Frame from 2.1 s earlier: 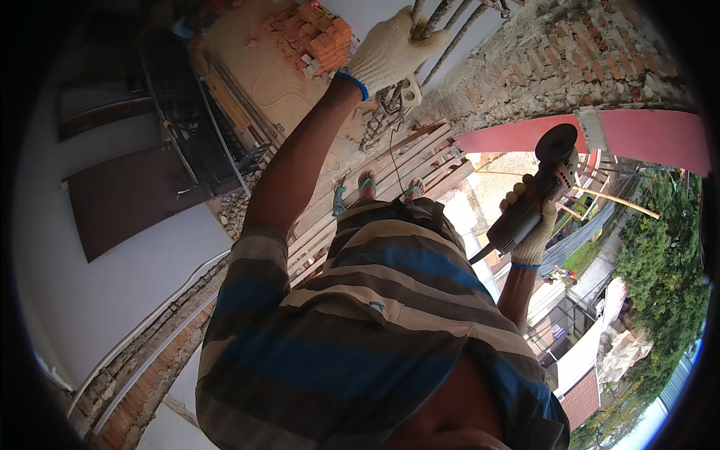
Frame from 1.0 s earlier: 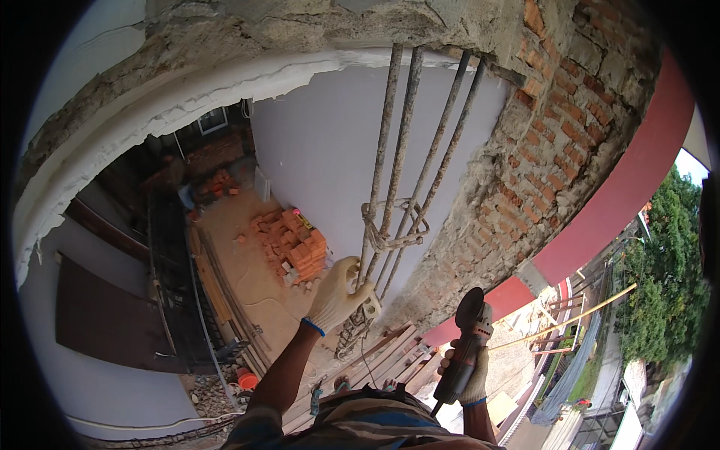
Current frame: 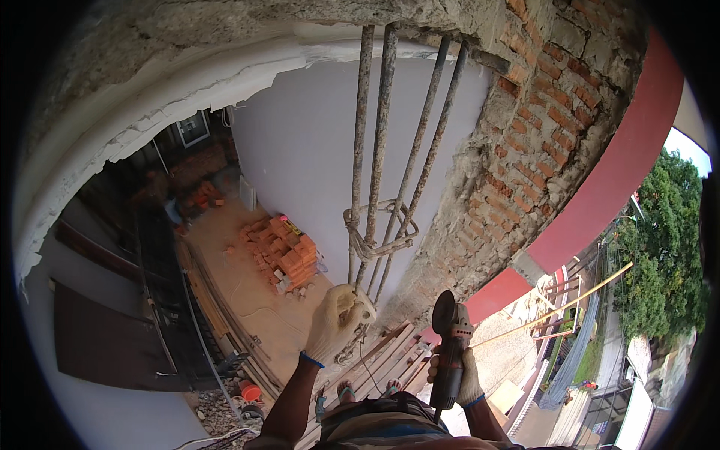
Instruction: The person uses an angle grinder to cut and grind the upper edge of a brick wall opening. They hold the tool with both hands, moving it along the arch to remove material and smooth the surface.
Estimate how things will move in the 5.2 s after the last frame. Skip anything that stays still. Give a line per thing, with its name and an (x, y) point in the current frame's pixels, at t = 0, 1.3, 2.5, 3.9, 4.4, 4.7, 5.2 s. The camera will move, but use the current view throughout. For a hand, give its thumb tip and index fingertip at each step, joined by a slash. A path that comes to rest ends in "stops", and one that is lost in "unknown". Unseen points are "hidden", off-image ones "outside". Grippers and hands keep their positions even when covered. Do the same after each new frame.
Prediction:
angle grinder: (450, 352) (476, 347) (490, 336) stops
left hand: (360, 308)/(350, 290) (327, 223)/(330, 226) (303, 211)/(311, 225) (311, 224)/(325, 225) (305, 225)/(322, 229) (312, 226)/(327, 232) (322, 242)/(312, 235)
right hand: (474, 347)/(438, 348) (503, 347)/(462, 341) (515, 335)/(472, 329) stops

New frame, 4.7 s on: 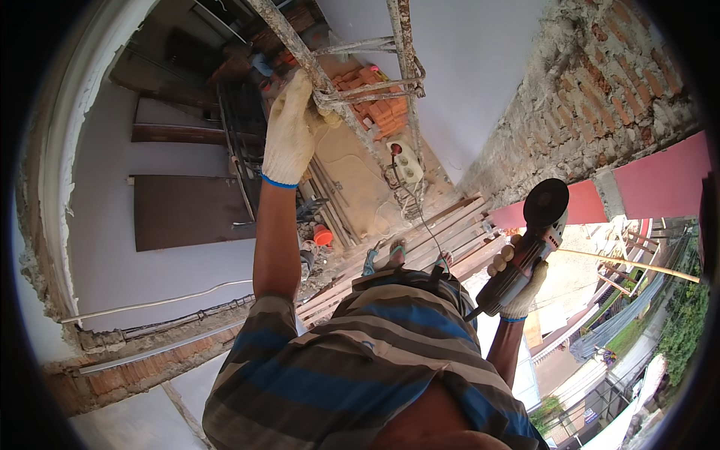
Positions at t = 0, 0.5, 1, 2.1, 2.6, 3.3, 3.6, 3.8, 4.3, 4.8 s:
angle grinder: (526, 250) (526, 249) (523, 246) (522, 244) (520, 241) (513, 238) (511, 236) (511, 233) (505, 229) (504, 228)
left hand: (298, 74)/(323, 78) (300, 90)/(297, 84) (402, 109)/(399, 75) (418, 105)/(403, 81) (421, 159)/(414, 137) (341, 125)/(336, 115) (324, 104)/(294, 81) (339, 66)/(298, 40) (349, 54)/(335, 55) outside
right hand: (547, 265)/(515, 235) (547, 265)/(515, 235) (544, 262)/(510, 233) (545, 259)/(507, 230) (542, 255)/(505, 228) (536, 252)/(498, 227) (535, 248)/(500, 224) (534, 246)/(499, 224) (529, 241)/(495, 221) (528, 239)/(493, 220)

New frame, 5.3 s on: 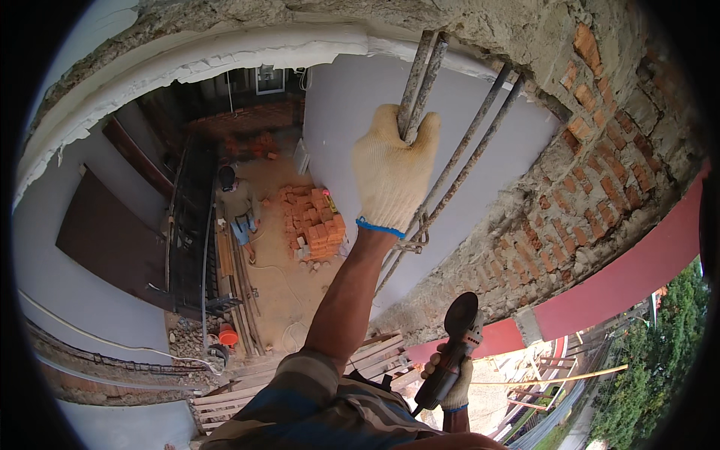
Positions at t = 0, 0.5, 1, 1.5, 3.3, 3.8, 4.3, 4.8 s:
angle grinder: (453, 352) (446, 360) (449, 367) (433, 381) (417, 380) (423, 374) (446, 368) (444, 347)
left hand: (436, 120)/(409, 129) (451, 131)/(416, 129) (450, 131)/(425, 140) (458, 142)/(433, 154) (451, 128)/(450, 162) unknown
right hand: (473, 359)/(441, 347) (466, 367)/(434, 356) (471, 375)/(437, 362) (454, 388)/(421, 376) (439, 393)/(405, 374) (447, 387)/(408, 367) (471, 381)/(431, 363) (466, 361)/(426, 343)

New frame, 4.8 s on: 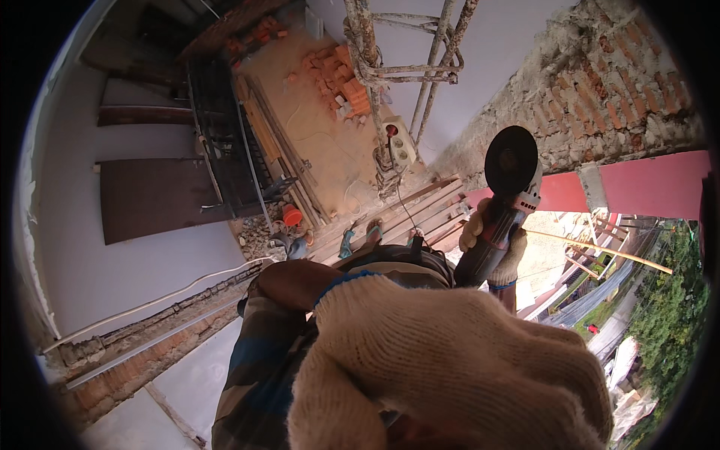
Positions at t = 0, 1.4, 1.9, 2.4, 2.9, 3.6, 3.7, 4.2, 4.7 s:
angle grinder: (502, 213) (492, 188) (490, 181) (489, 175) (453, 169) (348, 169) (345, 167) (339, 161) (346, 154)
left hand: (406, 321)/(440, 292) (479, 263)/(486, 226) (488, 254)/(487, 219) (489, 253)/(484, 216) (462, 261)/(455, 207) (382, 260)/(387, 234) (377, 257)/(385, 234) (365, 252)/(374, 231) (367, 249)/(378, 222)
right hand: (529, 235)/(481, 205) (487, 230)/(475, 180) (480, 217)/(476, 183) (475, 217)/(472, 189) (433, 226)/(437, 176) (367, 187)/(351, 165) (368, 179)/(346, 168) (367, 174)/(330, 172) (376, 162)/(335, 166)

